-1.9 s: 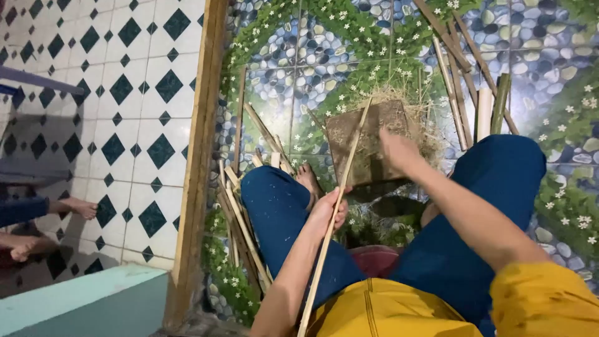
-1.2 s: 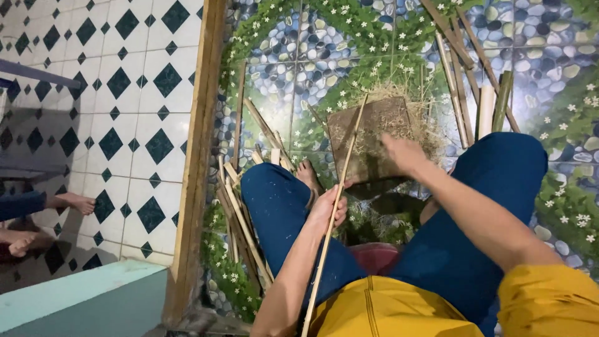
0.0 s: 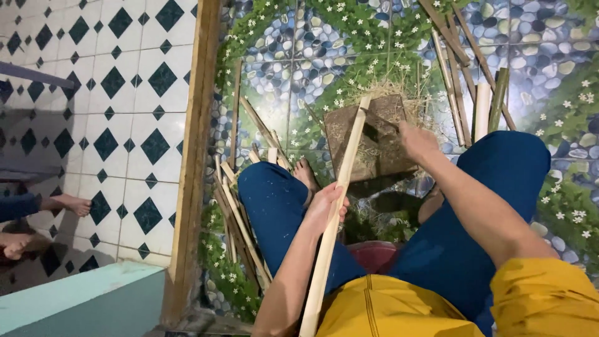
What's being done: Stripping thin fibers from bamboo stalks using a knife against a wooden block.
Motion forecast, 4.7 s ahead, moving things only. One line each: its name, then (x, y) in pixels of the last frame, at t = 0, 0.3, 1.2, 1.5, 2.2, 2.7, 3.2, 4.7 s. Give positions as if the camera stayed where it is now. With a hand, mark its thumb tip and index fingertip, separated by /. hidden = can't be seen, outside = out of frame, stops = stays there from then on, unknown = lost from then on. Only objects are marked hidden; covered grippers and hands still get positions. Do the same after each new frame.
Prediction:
dark-bladed knife: (386, 122) (369, 167) (376, 135) (366, 151) (361, 176) (358, 180) (359, 169) (362, 159)
right hand: (404, 146)/(402, 137) (386, 177)/(383, 171) (391, 151)/(390, 147) (389, 165)/(388, 161) (385, 188)/(380, 184) (378, 195)/(373, 184) (377, 185)/(377, 178) (385, 170)/(378, 162)

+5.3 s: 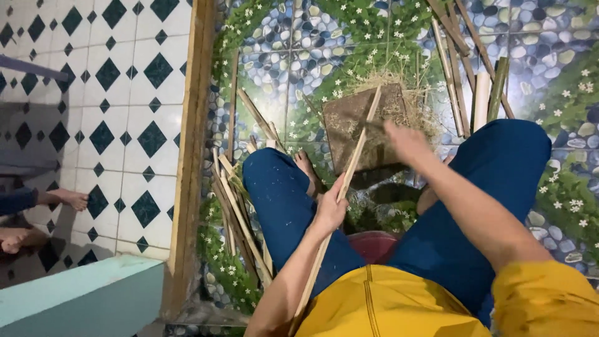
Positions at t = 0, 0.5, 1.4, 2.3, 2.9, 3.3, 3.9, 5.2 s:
flat bamboo strip: (337, 206) (342, 203) (337, 199) (339, 196) (341, 197) (338, 196) (334, 199) (348, 150)
dark-bladed knife: (378, 127) (382, 129) (391, 108) (368, 143) (363, 158) (396, 99) (383, 116) (376, 134)
left hand: (345, 201)/(348, 173) (344, 205)/(346, 182) (340, 189)/(337, 186) (339, 199)/(338, 188) (341, 203)/(339, 188) (337, 204)/(335, 190) (341, 201)/(341, 196) (350, 178)/(348, 173)
right hand: (389, 141)/(389, 138) (393, 149)/(394, 138) (407, 118)/(407, 119) (384, 158)/(385, 152) (386, 155)/(390, 153) (412, 120)/(411, 110) (399, 135)/(399, 131) (384, 157)/(387, 148)

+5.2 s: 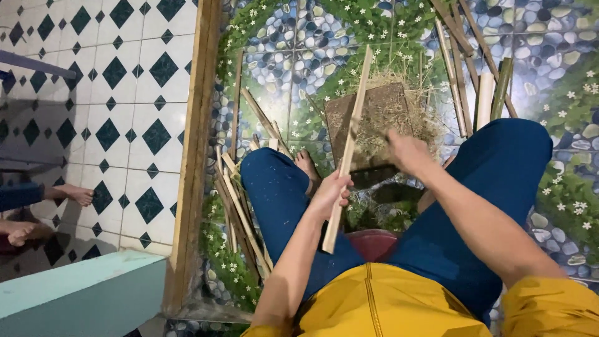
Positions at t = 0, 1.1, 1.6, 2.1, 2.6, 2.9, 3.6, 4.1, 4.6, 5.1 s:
flat bamboo strip: (349, 148) (355, 141) (353, 142) (352, 140) (352, 141) (354, 144) (352, 142) (352, 133) (353, 131) (344, 131)
dark-bladed knife: (377, 132) (358, 152) (358, 164) (352, 161) (353, 163) (389, 117) (368, 136) (349, 186) (353, 174) (352, 162)
left hand: (351, 176)/(349, 171) (349, 181)/(346, 166) (348, 180)/(348, 171) (348, 185)/(351, 176) (346, 181)/(342, 173) (353, 171)/(351, 176) (347, 167)/(352, 162) (344, 163)/(347, 164) (340, 163)/(347, 164) (338, 165)/(337, 168)
right hand: (385, 156)/(388, 146) (383, 159)/(375, 155) (381, 176)/(374, 167) (371, 175)/(364, 164) (377, 172)/(367, 164) (406, 137)/(406, 135) (385, 157)/(386, 151) (363, 198)/(372, 191) (363, 185)/(370, 177) (362, 171)/(371, 165)

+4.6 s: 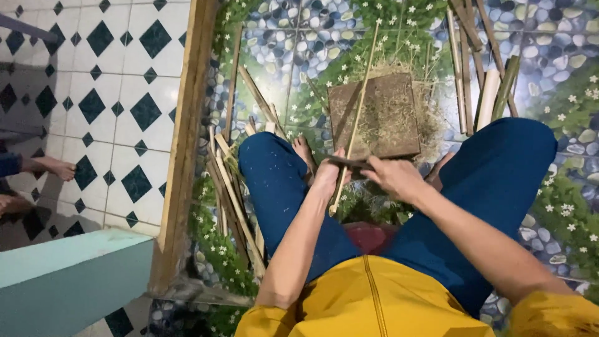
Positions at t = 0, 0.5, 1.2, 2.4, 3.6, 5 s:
dark-bladed knife: (356, 164) (355, 151) (352, 187) (381, 118) (374, 115) (366, 142)
left hand: (342, 151)/(349, 154) (339, 154)/(338, 156) (344, 152)/(349, 150) (342, 160)/(345, 153) (347, 154)/(352, 169) (344, 155)/(351, 160)
right hand: (365, 176)/(373, 169) (365, 162)/(373, 156) (364, 198)/(371, 190) (390, 138)/(396, 129) (381, 139)/(384, 135) (378, 157)/(378, 151)

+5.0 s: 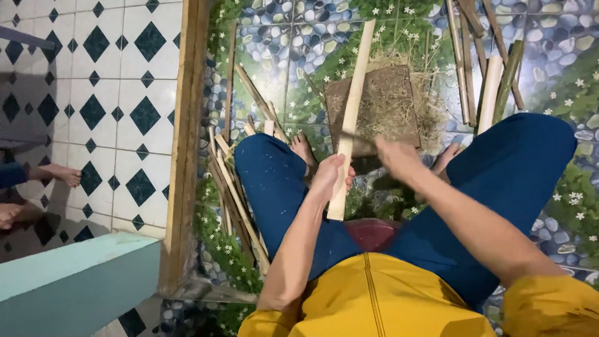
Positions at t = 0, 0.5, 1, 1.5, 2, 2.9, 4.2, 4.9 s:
dark-bladed knife: (365, 140) (359, 148) (360, 146) (366, 133) (380, 117) (366, 139) (368, 137) (384, 109)
right hand: (378, 155)/(377, 149) (381, 164)/(378, 155) (374, 163)/(375, 156) (375, 152)/(377, 146) (388, 141)/(389, 136) (376, 155)/(378, 150) (385, 159)/(388, 151) (400, 134)/(402, 128)

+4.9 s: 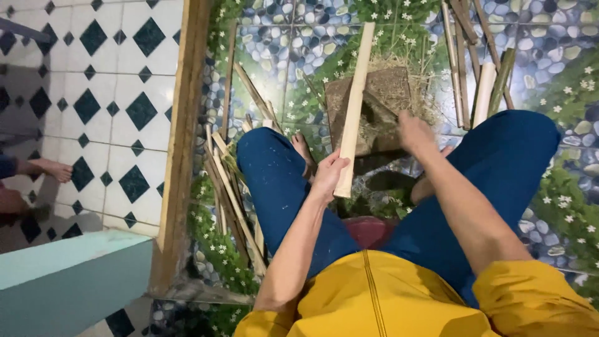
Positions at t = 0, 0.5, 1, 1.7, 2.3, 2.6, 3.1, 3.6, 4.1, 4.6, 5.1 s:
flat bamboo strip: (354, 110) (354, 111) (350, 104) (357, 107) (358, 107) (360, 108) (366, 107) (354, 103) (235, 151) (312, 192) (313, 202)
dark-bladed knife: (386, 109) (387, 108) (362, 151) (368, 140) (370, 136) (386, 117) (384, 117) (370, 106) (345, 141) (380, 107) (379, 107)
left hand: (349, 160)/(347, 149) (347, 162)/(345, 151) (340, 153)/(346, 149) (344, 159)/(346, 150) (345, 159)/(348, 152) (349, 164)/(350, 160) (369, 176)/(363, 164) (339, 142)/(346, 144) (326, 131)/(347, 130) (335, 146)/(336, 163) (338, 154)/(338, 171)
right hand: (400, 133)/(403, 127) (403, 132)/(404, 125) (380, 168)/(376, 153) (380, 156)/(381, 150) (380, 156)/(382, 154) (391, 136)/(396, 135) (373, 139)/(373, 141) (366, 138)/(372, 132) (365, 144)/(357, 135) (381, 126)/(386, 118) (388, 129)/(393, 127)

